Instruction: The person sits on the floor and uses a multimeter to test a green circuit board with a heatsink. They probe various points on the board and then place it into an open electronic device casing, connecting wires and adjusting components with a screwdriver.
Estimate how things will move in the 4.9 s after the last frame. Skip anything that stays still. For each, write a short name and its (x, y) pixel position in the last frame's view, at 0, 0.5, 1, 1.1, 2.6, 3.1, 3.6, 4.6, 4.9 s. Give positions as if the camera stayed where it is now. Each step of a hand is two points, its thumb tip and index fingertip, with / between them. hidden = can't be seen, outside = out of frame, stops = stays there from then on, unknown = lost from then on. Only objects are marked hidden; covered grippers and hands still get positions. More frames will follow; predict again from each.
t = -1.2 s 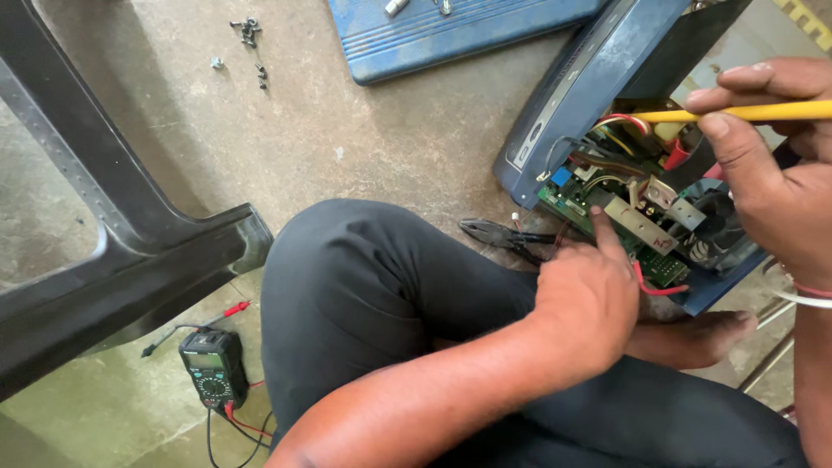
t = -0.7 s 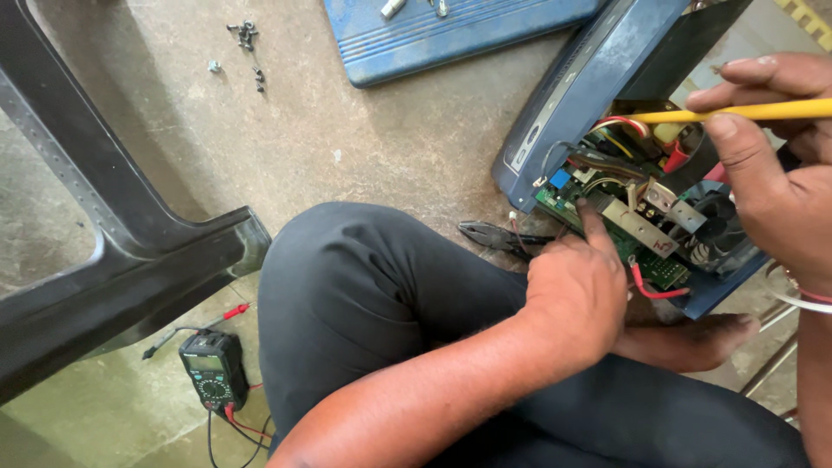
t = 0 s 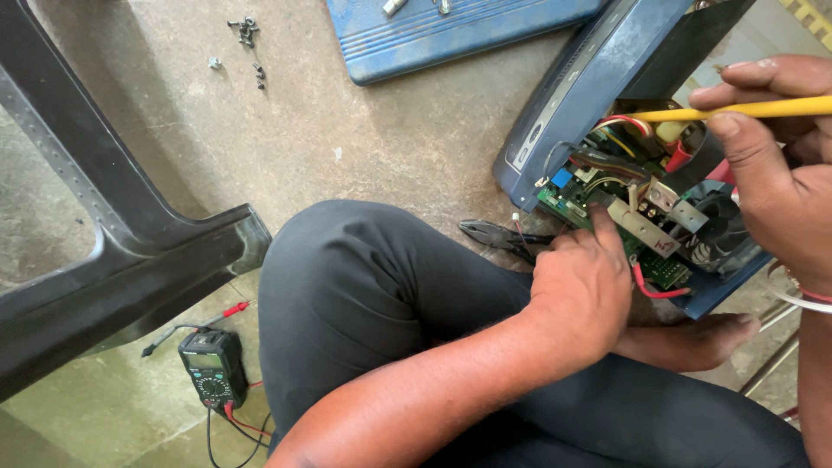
long yellow screwdriver with green handle: (747, 110) (749, 111) (753, 105) (755, 103) hidden hidden hidden outside outside
small metal screw: hidden hidden hidden hidden hidden hidden hidden (649, 326) (636, 276)
left hand: (606, 280)/(588, 204) (608, 272)/(588, 203) (610, 276)/(589, 201) (611, 273)/(590, 200) (619, 272)/(597, 207) outside outside (629, 333)/(641, 311) (614, 293)/(629, 258)

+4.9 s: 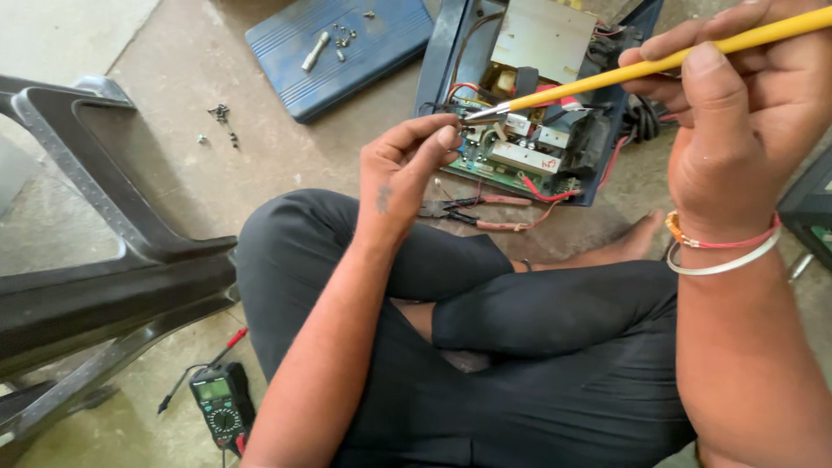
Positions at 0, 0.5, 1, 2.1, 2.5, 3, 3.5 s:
long yellow screwdriver with green handle: (657, 66) (661, 66) (653, 61) (643, 55) (626, 62) (640, 85) (534, 148)
small metal screw: (459, 124) (460, 129) (453, 125) (445, 128) (429, 125) (465, 152) hidden
left hand: (449, 135)/(454, 119) (447, 137)/(456, 119) (440, 133)/(451, 115) (429, 129)/(448, 123) (414, 128)/(431, 115) (447, 159)/(462, 158) (443, 167)/(447, 155)
right hand: (708, 63)/(714, 50) (694, 59)/(705, 40) (687, 56)/(699, 35) (649, 51)/(671, 42) (639, 57)/(660, 46) (556, 112)/(572, 98) (472, 164)/(484, 147)

